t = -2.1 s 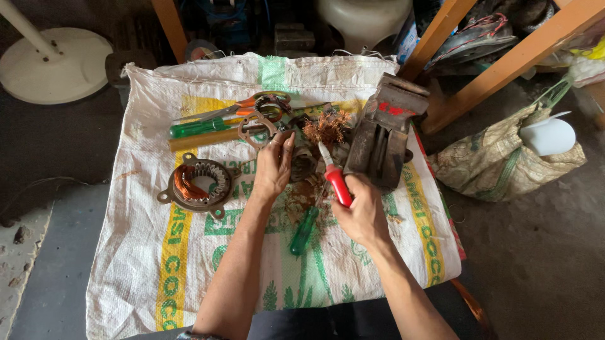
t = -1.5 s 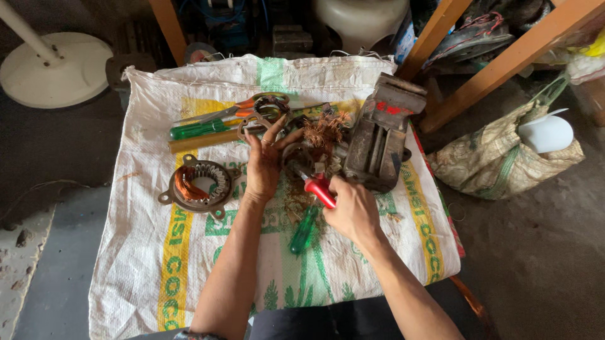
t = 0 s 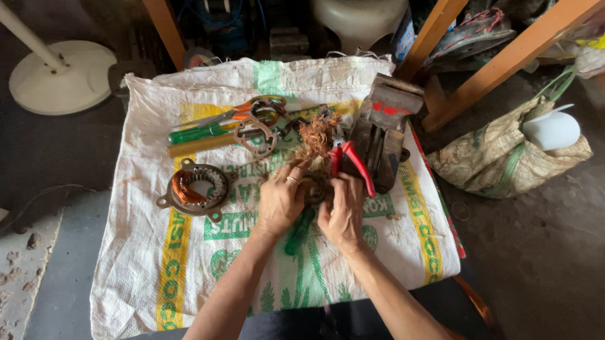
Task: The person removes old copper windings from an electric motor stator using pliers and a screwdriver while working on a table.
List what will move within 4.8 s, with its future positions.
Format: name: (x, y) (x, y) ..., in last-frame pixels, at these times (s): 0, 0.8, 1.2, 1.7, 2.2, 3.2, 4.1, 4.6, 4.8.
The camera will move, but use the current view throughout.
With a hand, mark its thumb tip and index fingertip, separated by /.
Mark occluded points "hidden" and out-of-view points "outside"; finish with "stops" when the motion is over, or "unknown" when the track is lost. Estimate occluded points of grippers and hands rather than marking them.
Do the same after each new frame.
small metal motor stator: (313, 188) (308, 192) (303, 187) (304, 177) (291, 187) (275, 177) (285, 175) stops
tangled copper wire bundle: (318, 135) (318, 135) (318, 135) (318, 135) (320, 143) (317, 124) (309, 144) (303, 143) (303, 143)
left hand: (310, 183)/(308, 160) (302, 184)/(293, 167) (301, 179)/(294, 161) (307, 182)/(292, 172) (295, 178)/(291, 181) (267, 165)/(268, 170) (283, 169)/(275, 177) (286, 171)/(279, 177) (279, 167)/(287, 167)
right hand: (328, 203)/(333, 183) (324, 200)/(319, 179) (319, 184)/(316, 172) (318, 176)/(322, 164) (307, 167)/(326, 132) (318, 117)/(323, 92) (315, 165)/(302, 134) (337, 128)/(339, 123) (334, 126)/(334, 124)

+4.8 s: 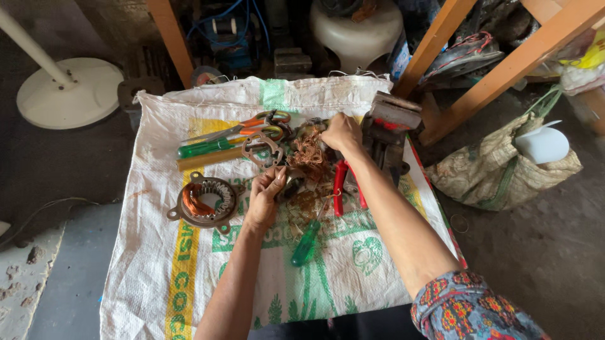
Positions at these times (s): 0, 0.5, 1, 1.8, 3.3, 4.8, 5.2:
small metal motor stator: (288, 183) (295, 185) (298, 190) (302, 186) (299, 193) (293, 178) (297, 184)
folded sandpaper strip: hidden (345, 101) (300, 174) (315, 156) (298, 176) (335, 175) (314, 187)
left hand: (284, 175)/(291, 175) (308, 197)/(298, 187) (307, 189)/(298, 183) (312, 192)/(306, 187) (308, 204)/(298, 204) (290, 188)/(297, 174) (275, 178)/(289, 175)
right hand: (333, 136)/(334, 134) (338, 107)/(349, 98) (310, 182)/(310, 172) (316, 158)/(317, 159) (314, 192)/(300, 177) (336, 190)/(340, 177) (320, 195)/(322, 180)

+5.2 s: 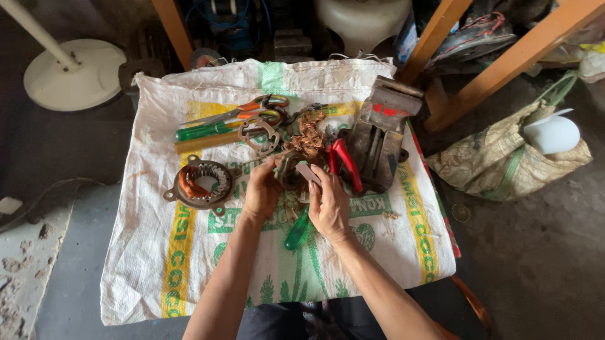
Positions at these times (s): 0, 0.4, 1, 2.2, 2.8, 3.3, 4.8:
green-handled screwdriver: (299, 229) (299, 229) (299, 229) (299, 229) (283, 253) stops
left hand: (269, 164)/(283, 162) (265, 152)/(284, 146) (269, 152)/(294, 152) (252, 150)/(288, 154) (259, 152)/(294, 156) (251, 150)/(293, 156) (253, 151)/(295, 156)
right hand: (314, 182)/(316, 167) (307, 184)/(309, 177) (303, 182)/(301, 170) (299, 188)/(296, 176) (295, 192)/(296, 193) (294, 192)/(296, 191) (294, 193)/(296, 198)

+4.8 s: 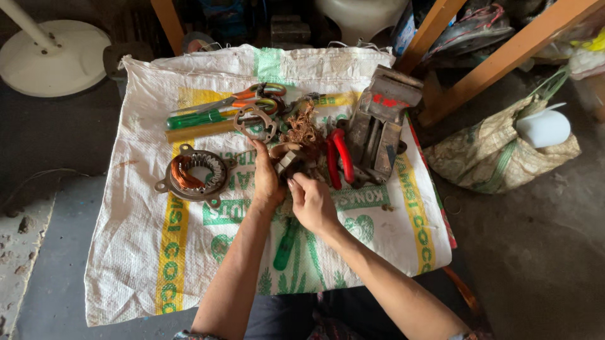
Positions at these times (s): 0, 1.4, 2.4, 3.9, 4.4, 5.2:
small metal motor stator: (288, 163) (275, 160) (282, 159) (288, 164) (290, 166) (295, 168)
folded sandpaper strip: hidden (312, 161) (293, 155) (292, 162) hidden hidden
left hand: (251, 140)/(294, 146) (254, 144)/(282, 136) (260, 144)/(280, 139) (266, 141)/(283, 142) (265, 140)/(287, 144) (266, 143)/(294, 148)
right hand: (293, 183)/(295, 188) (321, 176)/(319, 165) (293, 166)/(298, 158) (302, 184)/(295, 177) (303, 186)/(302, 180) (307, 188)/(307, 183)

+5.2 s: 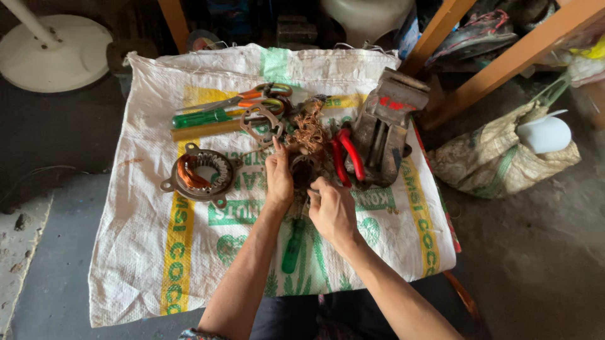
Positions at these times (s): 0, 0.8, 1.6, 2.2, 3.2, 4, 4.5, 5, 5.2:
small metal motor stator: (303, 170) (303, 173) (303, 171) (303, 171) (303, 172) (304, 173) (301, 172) (287, 166) (285, 163)
left hand: (276, 144)/(304, 150) (280, 144)/(303, 152) (277, 144)/(302, 154) (277, 143)/(302, 153) (279, 144)/(303, 156) (277, 144)/(302, 155) (272, 144)/(297, 153) (248, 141)/(284, 145) (249, 141)/(287, 142)
right hand: (315, 190)/(315, 186) (314, 189)/(312, 183) (311, 192)/(313, 186) (312, 188)/(313, 183) (317, 190)/(316, 186) (310, 192)/(312, 186) (314, 190)/(314, 186) (334, 183)/(333, 186) (326, 179)/(327, 178)

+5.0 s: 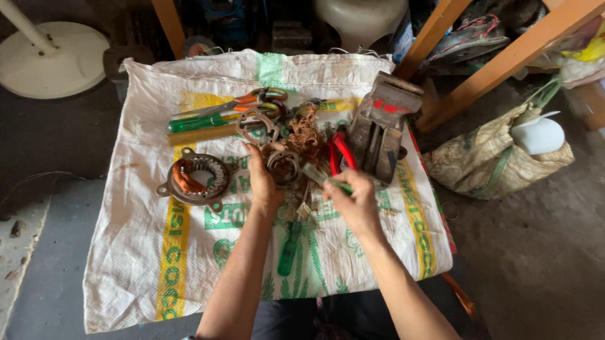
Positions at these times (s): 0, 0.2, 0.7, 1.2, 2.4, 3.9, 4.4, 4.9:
small metal motor stator: (284, 167) (282, 165) (283, 163) (287, 166) (298, 173) (302, 174) (300, 173) (285, 168)
folded sandpaper strip: (322, 178) (311, 174) (305, 180) (311, 181) hidden hidden hidden (326, 165)
left hand: (244, 143)/(280, 147) (245, 143)/(283, 143) (246, 143)/(281, 141) (255, 141)/(289, 145) (280, 143)/(299, 155) (284, 142)/(293, 168) (280, 142)/(298, 154) (262, 152)/(280, 143)
right hand: (330, 184)/(330, 187) (323, 180)/(323, 179) (311, 183)/(309, 180) (308, 183)/(310, 180) (303, 188)/(309, 184) (310, 191)/(313, 185) (309, 186)/(312, 184) (331, 176)/(334, 174)

